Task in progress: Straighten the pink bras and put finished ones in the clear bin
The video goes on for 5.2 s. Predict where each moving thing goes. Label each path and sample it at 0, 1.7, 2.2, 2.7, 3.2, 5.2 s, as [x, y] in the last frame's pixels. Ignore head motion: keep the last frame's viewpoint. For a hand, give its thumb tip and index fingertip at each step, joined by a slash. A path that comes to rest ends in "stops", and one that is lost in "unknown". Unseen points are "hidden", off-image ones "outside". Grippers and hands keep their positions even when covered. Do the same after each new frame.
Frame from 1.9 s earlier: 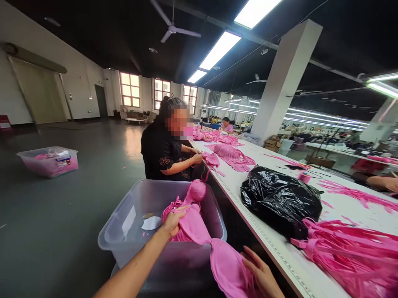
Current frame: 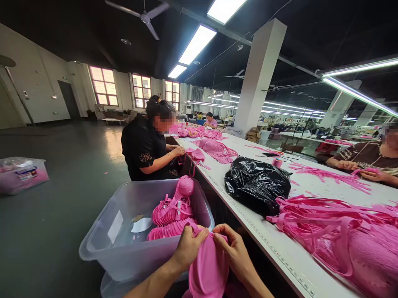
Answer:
pink lace bra: [208, 267] [198, 241] [198, 236] [199, 231] [205, 236] outside
right hand: [214, 233]/[213, 238] [207, 259]/[206, 257] [205, 240]/[208, 232] [202, 238]/[206, 229] [211, 252]/[211, 225] unknown

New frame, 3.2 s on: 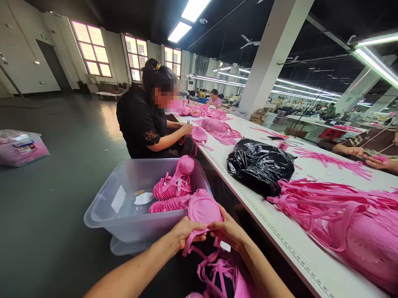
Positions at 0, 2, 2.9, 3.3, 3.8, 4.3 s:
pink lace bra: [204, 212] [232, 278] outside outside outside outside
left hand: [206, 224]/[206, 223] [214, 235]/[213, 229] [246, 252]/[244, 241] [230, 249]/[229, 247] [222, 249]/[206, 260] [214, 280]/[209, 262]

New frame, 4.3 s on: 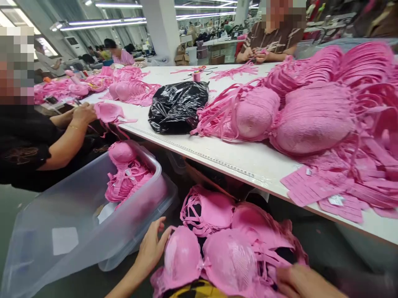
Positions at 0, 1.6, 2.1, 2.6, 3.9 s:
pink oval bra pad: hidden hidden hidden outside [212, 218]

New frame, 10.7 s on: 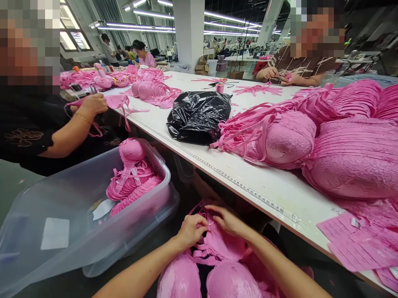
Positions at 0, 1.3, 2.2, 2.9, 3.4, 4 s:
pink lace bra: [233, 245] [241, 249] [239, 242] stops
right hand: [214, 221]/[208, 223] [217, 226]/[214, 229] [213, 230]/[211, 232] stops

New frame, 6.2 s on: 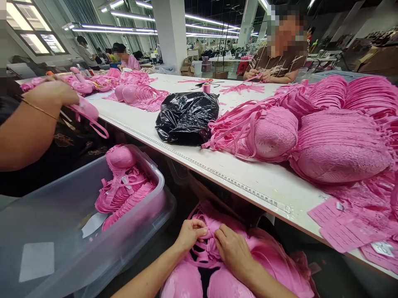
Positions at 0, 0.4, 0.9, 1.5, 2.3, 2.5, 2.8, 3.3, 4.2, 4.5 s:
left hand: [211, 231]/[207, 231] [211, 235]/[209, 233] [207, 233]/[214, 234] [209, 238]/[215, 243] [210, 241]/[216, 245] [208, 239]/[214, 238] [209, 233]/[215, 233] [208, 233]/[207, 233] [214, 229]/[214, 224] [213, 230]/[211, 228]
right hand: [218, 236]/[217, 240] [218, 236]/[216, 239] [216, 237]/[213, 240] [220, 231]/[217, 235] [220, 234]/[219, 236] [218, 234]/[216, 237] [218, 230]/[216, 236] [211, 229]/[209, 234] [216, 229]/[212, 232] [223, 234]/[221, 240]

